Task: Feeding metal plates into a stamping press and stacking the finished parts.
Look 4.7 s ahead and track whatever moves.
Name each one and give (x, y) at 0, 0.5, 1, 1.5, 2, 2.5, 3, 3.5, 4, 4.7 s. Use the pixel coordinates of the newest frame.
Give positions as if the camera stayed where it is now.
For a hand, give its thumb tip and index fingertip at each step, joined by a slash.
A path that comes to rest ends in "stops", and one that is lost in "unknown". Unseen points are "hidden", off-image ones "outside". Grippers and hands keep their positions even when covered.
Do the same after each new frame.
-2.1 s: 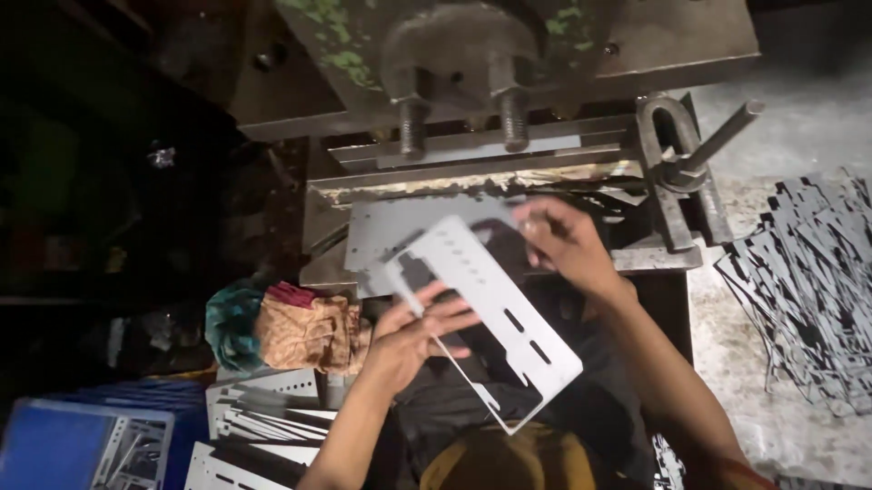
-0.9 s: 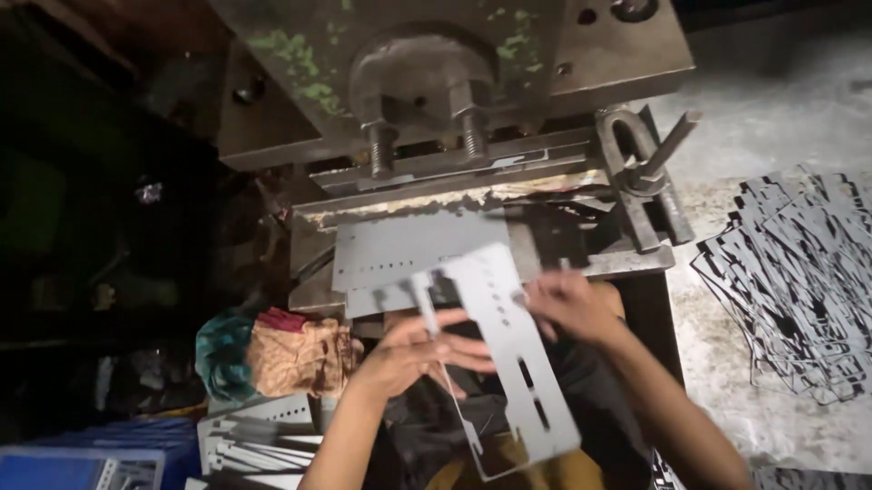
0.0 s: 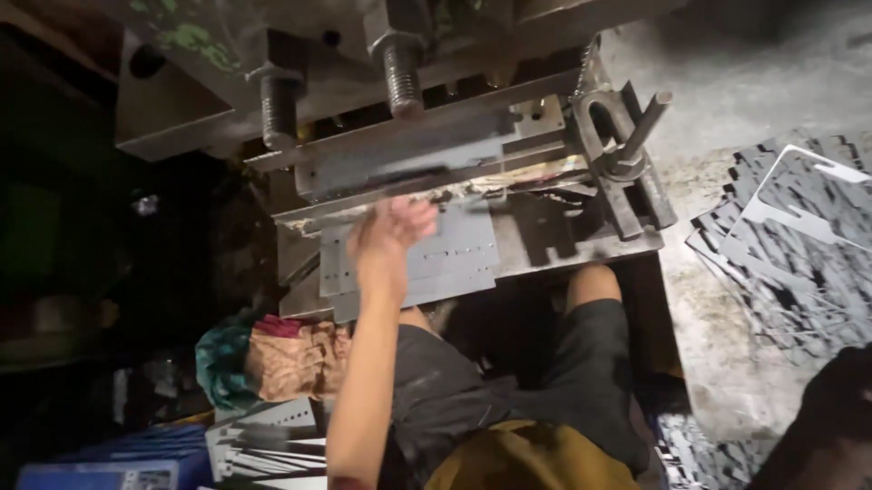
gray slotted metal plate: (409, 163) (397, 305) (425, 162) (425, 162) (420, 163) hidden hidden hidden hidden hidden
gray slotted metal plate: hidden hidden (404, 256) (408, 279) (339, 290) (414, 168) (410, 163) (410, 163) (495, 320) (502, 334)
gray slotted metal plate: hidden hidden hidden hidden hidden (400, 267) (374, 281) (346, 301) (417, 176) (409, 163)
left hand: (387, 212)/(417, 215) (371, 347)/(391, 338) (409, 166)/(438, 182) (434, 326)/(437, 278) (328, 331)/(325, 324) (402, 191)/(427, 200) (382, 319)/(394, 284) (312, 340)/(317, 324) (386, 190)/(401, 189) (448, 323)/(476, 291)

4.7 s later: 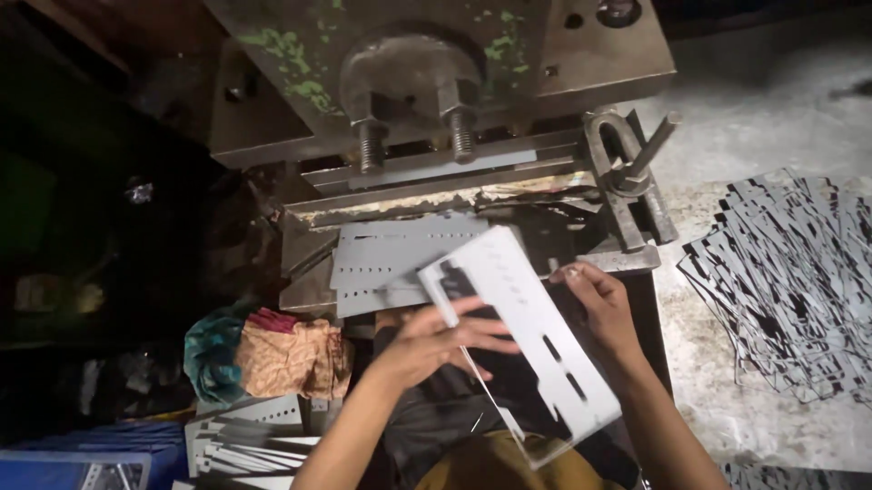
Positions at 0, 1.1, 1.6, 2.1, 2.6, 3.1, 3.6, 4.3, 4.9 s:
gray slotted metal plate: (520, 346) (470, 166) (455, 176) (712, 302) hidden hidden hidden hidden hidden
gray slotted metal plate: (443, 167) (524, 340) (401, 306) (448, 167) (455, 167) (512, 228) (843, 277) hidden hidden
gray slotted metal plate: hidden hidden hidden (423, 263) (403, 288) (405, 268) (410, 219) (452, 160) (452, 160)
gray slotted metal plate: hidden hidden hidden hidden hidden hidden hidden (418, 283) (380, 291)
left hand: (466, 329)/(496, 300) (502, 308)/(529, 285) (373, 336)/(382, 298) (432, 179)/(458, 198) (398, 336)/(420, 305) (404, 307)/(420, 280) (385, 257)/(389, 253) (428, 334)/(442, 272) (359, 326)/(366, 309)
right hand: (571, 275)/(558, 279) (604, 336)/(587, 349) (504, 176)/(492, 175) (819, 382)/(804, 380) (628, 333)/(625, 321) (542, 248)/(539, 252) (761, 355)/(775, 338) (607, 340)/(599, 325) (509, 223)/(496, 205)

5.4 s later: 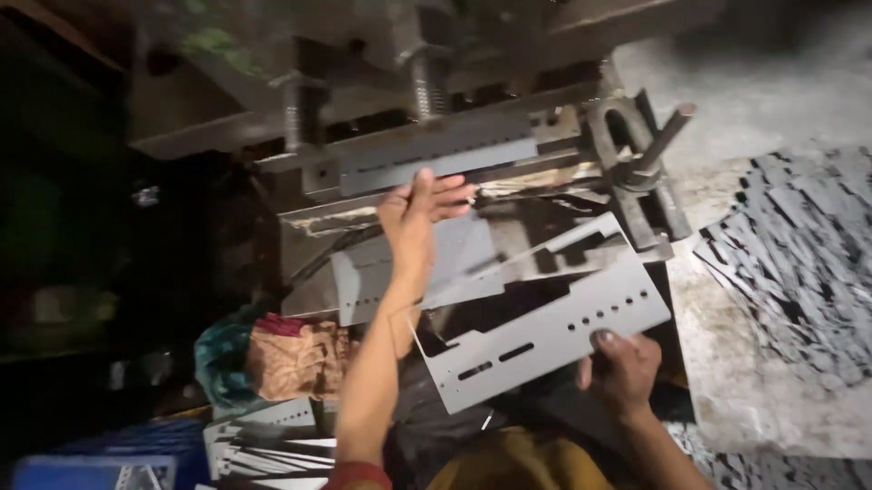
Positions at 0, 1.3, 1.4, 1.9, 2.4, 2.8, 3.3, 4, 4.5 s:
gray slotted metal plate: (534, 313) (441, 152) (437, 151) (437, 151) (437, 151) (445, 185) hidden hidden hidden
gray slotted metal plate: (436, 159) (525, 316) (532, 346) (512, 351) (383, 235) (371, 229) (442, 155) (442, 155) (516, 234)
gray slotted metal plate: hidden hidden hidden hidden hidden hidden (421, 263) (372, 305) (402, 223)
left hand: (425, 182)/(442, 187) (404, 165)/(426, 168) (405, 170)/(429, 178) (469, 319)/(500, 295) (338, 268)/(333, 234) (336, 261)/(331, 230) (449, 225)/(455, 204) (350, 337)/(344, 316) (391, 257)/(394, 242)
right hand: (608, 338)/(593, 352) (601, 328)/(588, 348) (611, 345)/(597, 362) (544, 288)/(538, 303) (536, 181)/(517, 200) (525, 203)/(514, 219) unknown

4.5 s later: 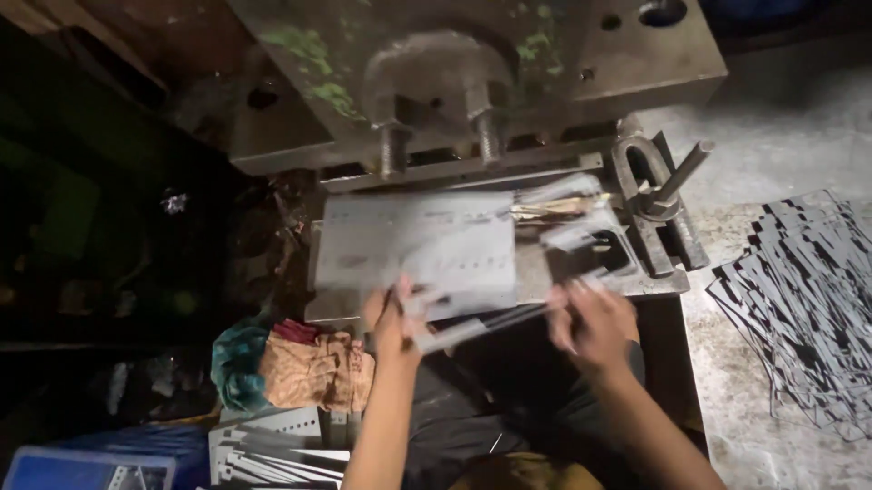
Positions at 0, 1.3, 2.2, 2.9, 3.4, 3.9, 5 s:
gray slotted metal plate: (416, 248) (490, 223) (475, 345) (463, 179) (471, 169) (527, 240) hidden
gray slotted metal plate: hidden (390, 268) (455, 176) (560, 322) (509, 359) (428, 212) (456, 178)
left hand: (402, 280)/(406, 266) (379, 301)/(385, 292) (441, 340)/(468, 323) (442, 187)/(465, 202) (462, 333)/(489, 307) (393, 240)/(412, 218) (420, 198)/(434, 204)
right hand: (582, 285)/(563, 298) (546, 239)/(539, 263) (522, 275)/(519, 282) (624, 347)/(612, 373) (538, 290)/(533, 299) (575, 274)/(569, 270) (775, 358)/(769, 352)

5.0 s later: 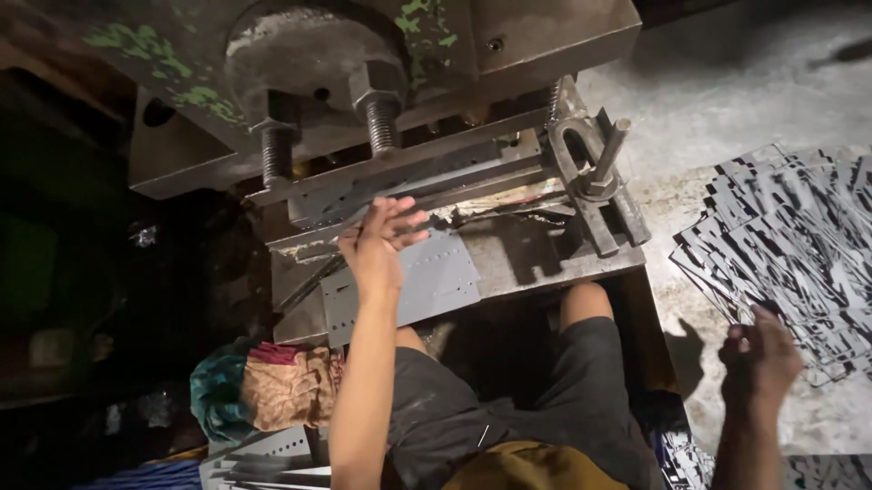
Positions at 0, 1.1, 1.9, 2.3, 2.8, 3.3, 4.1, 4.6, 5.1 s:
gray slotted metal plate: (409, 184) (409, 184) (442, 172) (780, 309) (788, 291) hidden hidden hidden hidden
pile of metal scrap frames: (779, 261) (779, 261) (779, 261) (779, 261) (765, 279) (677, 341) (676, 357) (760, 452) outside
left hand: (381, 202)/(398, 206) (483, 351)/(487, 346) (450, 371)/(451, 359) (504, 372)/(508, 354) (586, 399)/(595, 383) (574, 343)/(581, 345) (603, 368)/(593, 350) (654, 443)/(650, 410) (702, 489)/(701, 475)
right hand: (762, 317)/(756, 312) (627, 335)/(623, 326) (499, 182)/(481, 197) (789, 371)/(776, 387) (799, 233)/(860, 222) (662, 284)/(711, 261) (682, 323)/(717, 336) (742, 473)/outside outside

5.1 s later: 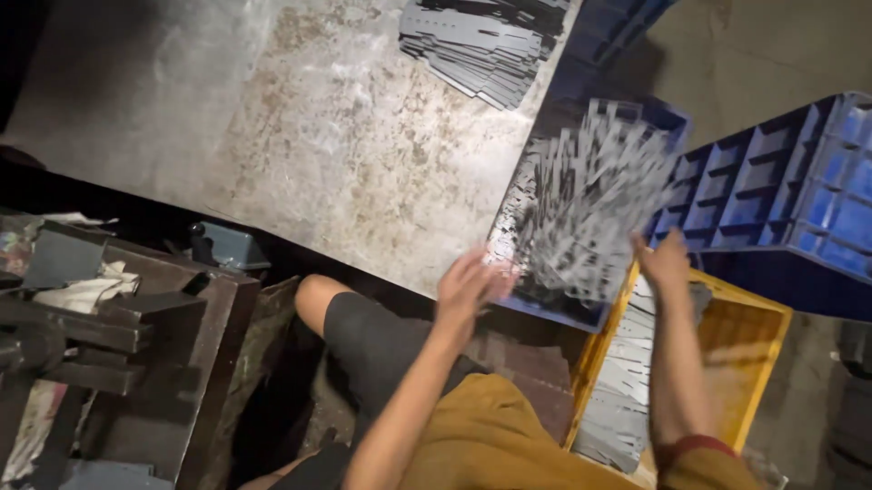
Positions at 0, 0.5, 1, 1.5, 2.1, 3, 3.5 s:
pile of metal scrap frames: (593, 204) (548, 165) (548, 165) hidden hidden hidden hidden
left hand: (489, 266)/(486, 247) (257, 462)/(254, 452) outside outside outside outside outside
right hand: (634, 230)/(669, 223) (409, 273)/(404, 253) (37, 137)/(25, 93) outside outside outside outside

